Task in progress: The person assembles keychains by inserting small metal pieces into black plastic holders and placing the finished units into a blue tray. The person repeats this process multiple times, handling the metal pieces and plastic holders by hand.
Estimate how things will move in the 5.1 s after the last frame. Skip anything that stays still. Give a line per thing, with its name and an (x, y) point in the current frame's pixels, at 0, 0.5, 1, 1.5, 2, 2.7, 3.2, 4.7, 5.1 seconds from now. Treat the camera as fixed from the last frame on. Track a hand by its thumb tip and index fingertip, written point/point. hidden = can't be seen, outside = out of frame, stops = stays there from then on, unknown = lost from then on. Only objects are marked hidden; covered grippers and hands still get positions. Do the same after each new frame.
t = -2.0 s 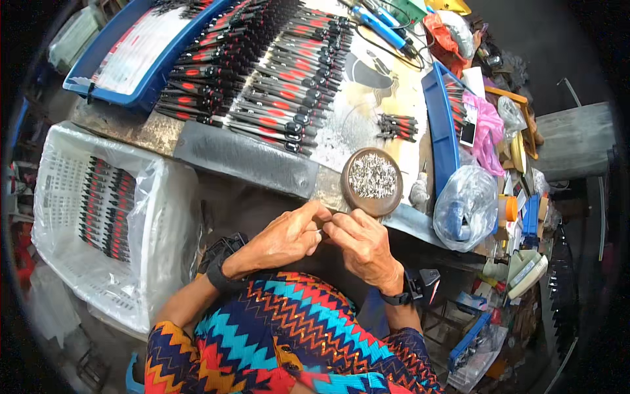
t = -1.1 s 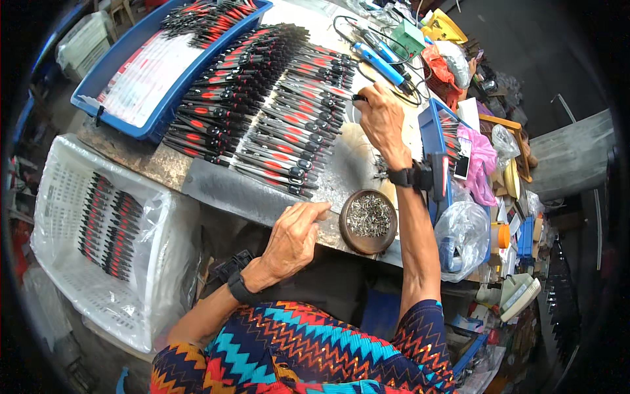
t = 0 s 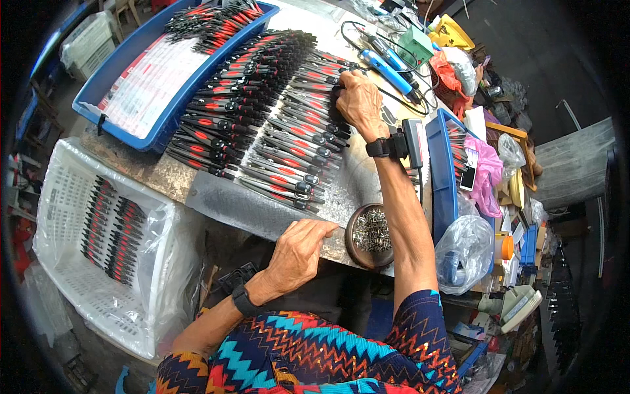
grey and red compass leg: hidden hidden hidden (397, 166) (395, 165) (323, 242) (333, 251) (327, 257) (327, 258)
left hand: (320, 242)/(334, 225) (318, 241)/(335, 225) (317, 240)/(333, 225) (313, 237)/(331, 223) (312, 237)/(329, 223) (323, 236)/(334, 232) (336, 262)/(337, 242) (327, 262)/(331, 251) (326, 259)/(331, 253)
right hand: (344, 92)/(344, 85) (342, 93)/(340, 87) (373, 104)/(372, 101) (415, 162)/(412, 158) (409, 166)/(410, 167) (357, 235)/(358, 228) (403, 206)/(403, 196) (455, 175)/(454, 172) (457, 176)/(455, 171)

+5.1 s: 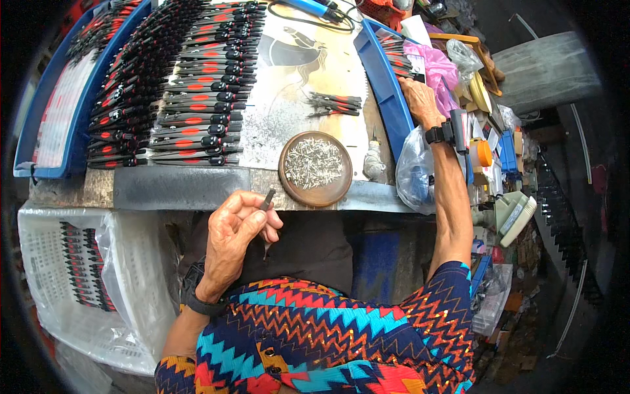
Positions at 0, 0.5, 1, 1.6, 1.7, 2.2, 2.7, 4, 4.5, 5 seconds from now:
grey and red compass leg: (266, 211) (263, 210) (259, 203) (275, 214) (281, 219) (276, 220) (277, 249) (280, 256) (281, 263) (284, 260)
grey and red compass leg: hidden (385, 101) (294, 206) (287, 227) (289, 231) (304, 231) (296, 239) (284, 256) (286, 258) (288, 260)
left hand: (262, 212)/(267, 204) (261, 211)/(268, 206) (258, 209)/(266, 203) (273, 222)/(276, 214) (277, 227)/(282, 214) (274, 225)/(275, 219) (283, 233)/(281, 230) (282, 228)/(281, 233) (289, 232)/(288, 240) (299, 240)/(298, 239)
right hand: (404, 85)/(401, 82) (395, 94)/(399, 87) (311, 209)/(313, 202) (286, 246)/(288, 228) (284, 248)/(282, 232) (293, 244)/(289, 240) (285, 250)/(298, 221) (280, 250)/(285, 210) (298, 228)/(288, 214) (303, 233)/(298, 227)

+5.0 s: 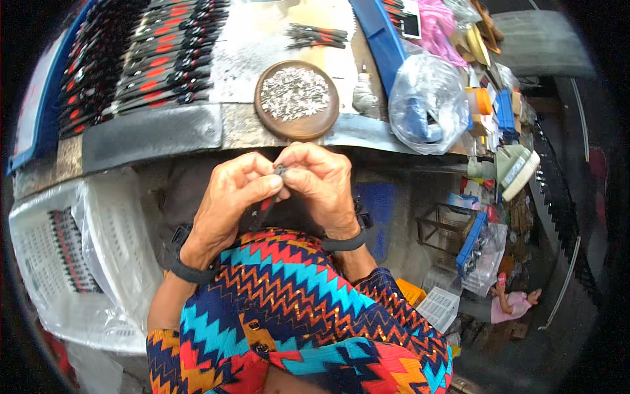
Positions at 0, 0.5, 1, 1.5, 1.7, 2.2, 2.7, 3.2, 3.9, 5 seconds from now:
grey and red compass leg: (264, 205) (276, 174) (278, 180) (272, 180) (273, 178) (271, 177) (270, 177) (268, 180) (275, 184) (269, 198)
grey and red compass leg: (268, 205) (279, 176) (281, 183) (275, 183) (276, 182) (274, 181) (273, 180) (271, 184) (276, 188) (270, 200)
black plastic compass head cap: hidden hidden hidden hidden (431, 116) (383, 119) (296, 167) (296, 171) (294, 181) (280, 195)
left hand: (279, 179)/(279, 179) (279, 178)/(276, 167) (277, 188)/(276, 175) (273, 189)/(270, 176) (273, 188)/(269, 174) (273, 188)/(267, 174) (269, 186)/(265, 172) (272, 190)/(264, 178) (276, 195)/(267, 185) (270, 207)/(258, 200)
right hand: (284, 171)/(278, 165) (300, 163)/(295, 156) (439, 111)/(436, 106) (432, 109)/(435, 107) (435, 106)/(438, 102) (379, 131)/(390, 115) (298, 180)/(302, 151) (299, 182)/(299, 164) (302, 177)/(295, 175) (287, 194)/(280, 191)

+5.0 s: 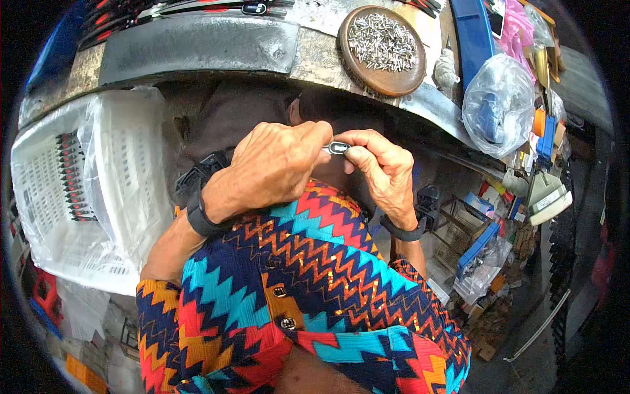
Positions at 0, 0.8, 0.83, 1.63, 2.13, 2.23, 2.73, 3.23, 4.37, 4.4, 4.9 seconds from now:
grey and red compass leg: (326, 148) hidden hidden hidden hidden hidden hidden (320, 123) hidden hidden hidden
grey and red compass leg: (327, 151) hidden hidden hidden hidden hidden hidden (321, 126) hidden hidden hidden
black plastic compass head cap: (339, 148) (334, 159) (335, 158) (332, 166) (330, 171) (331, 167) (337, 138) (343, 123) (345, 106) (345, 106) (340, 108)
small silver screw: hidden hidden hidden hidden hidden hidden hidden hidden (379, 95) (378, 97) (350, 105)
left hand: (325, 158)/(312, 147) (318, 170)/(307, 157) (318, 169)/(307, 157) (318, 176)/(312, 161) (314, 180)/(314, 164) (313, 177)/(313, 162) (327, 149)/(327, 132) (335, 133)/(332, 113) (337, 119)/(337, 107) (337, 119)/(336, 107) (330, 120)/(329, 105)
right hand: (348, 148)/(339, 143) (341, 167)/(341, 156) (342, 167)/(343, 156) (337, 169)/(343, 166) (330, 175)/(336, 169) (334, 172)/(339, 169) (404, 114)/(405, 105) (382, 91)/(389, 71) (387, 102)/(392, 95) (385, 104)/(388, 96) (356, 111)/(361, 99)

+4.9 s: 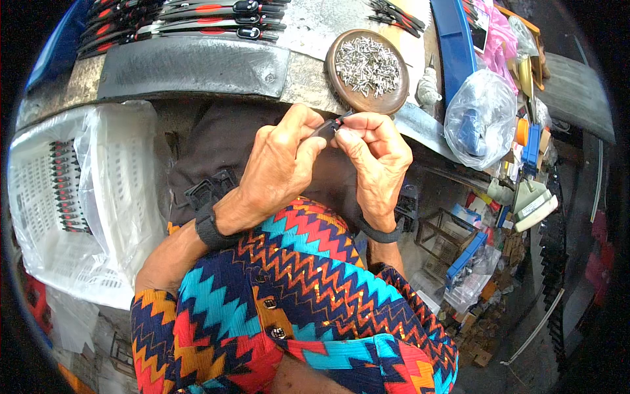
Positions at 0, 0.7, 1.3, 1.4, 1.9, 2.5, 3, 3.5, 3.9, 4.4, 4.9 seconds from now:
grey and red compass leg: hidden hidden (308, 155) (307, 155) hidden hidden (310, 168) (309, 166) (309, 166) hidden hidden
grey and red compass leg: hidden hidden (309, 157) (308, 156) hidden hidden (311, 170) (310, 168) (310, 168) hidden hidden
black plastic compass head cap: (327, 129) (327, 133) (331, 149) (330, 148) (330, 147) (332, 152) (331, 153) (329, 152) (330, 152) (331, 148) (325, 150)
left hand: (317, 141)/(316, 126) (318, 146)/(317, 129) (321, 156)/(323, 148) (324, 154)/(325, 148) (327, 149)/(320, 155) (328, 152)/(323, 157) (325, 149)/(320, 157) (325, 146)/(321, 153) (325, 145)/(321, 153) (327, 147)/(322, 149) (326, 162)/(319, 142)
right hand: (342, 132)/(346, 120) (341, 131)/(352, 121) (347, 138)/(338, 136) (347, 137)/(337, 136) (340, 140)/(331, 140) (341, 141)/(335, 144) (338, 138)/(332, 144) (340, 138)/(335, 143) (338, 141)/(332, 144) (340, 137)/(332, 138) (342, 140)/(336, 139)

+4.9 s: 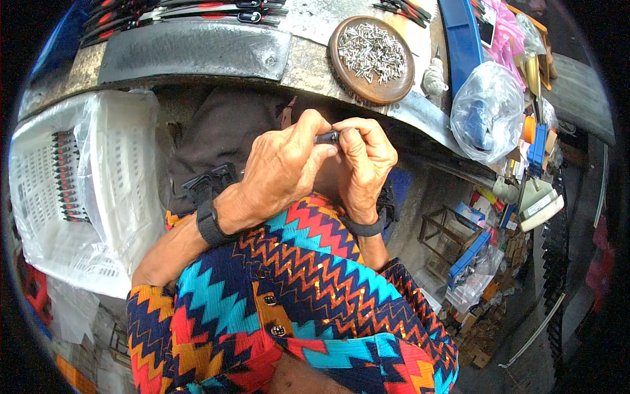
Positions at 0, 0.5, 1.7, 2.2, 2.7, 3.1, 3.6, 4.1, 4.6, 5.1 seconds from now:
grey and red compass leg: hidden hidden hidden hidden (303, 154) (302, 153) (305, 152) (306, 140) (307, 128) hidden
grey and red compass leg: hidden hidden hidden hidden (304, 156) (303, 155) (306, 154) (307, 142) (308, 130) hidden
black plastic compass head cap: (328, 137) (329, 140) (325, 138) (324, 138) (322, 139) (322, 138) (323, 138) (326, 131) (322, 123) (325, 126)
left hand: (329, 149)/(321, 128) (328, 151)/(321, 133) (321, 132)/(317, 138) (321, 130)/(315, 136) (317, 131)/(312, 140) (318, 131)/(312, 138) (320, 131)/(312, 139) (326, 126)/(319, 130) (321, 131)/(319, 122) (322, 133)/(320, 124)
right hand: (345, 127)/(339, 126) (343, 128)/(334, 132) (335, 125)/(326, 127) (333, 126)/(324, 127) (331, 126)/(324, 130) (330, 124)/(323, 130) (332, 124)/(325, 128) (374, 101)/(381, 87) (371, 102)/(373, 87) (376, 99)/(381, 95)

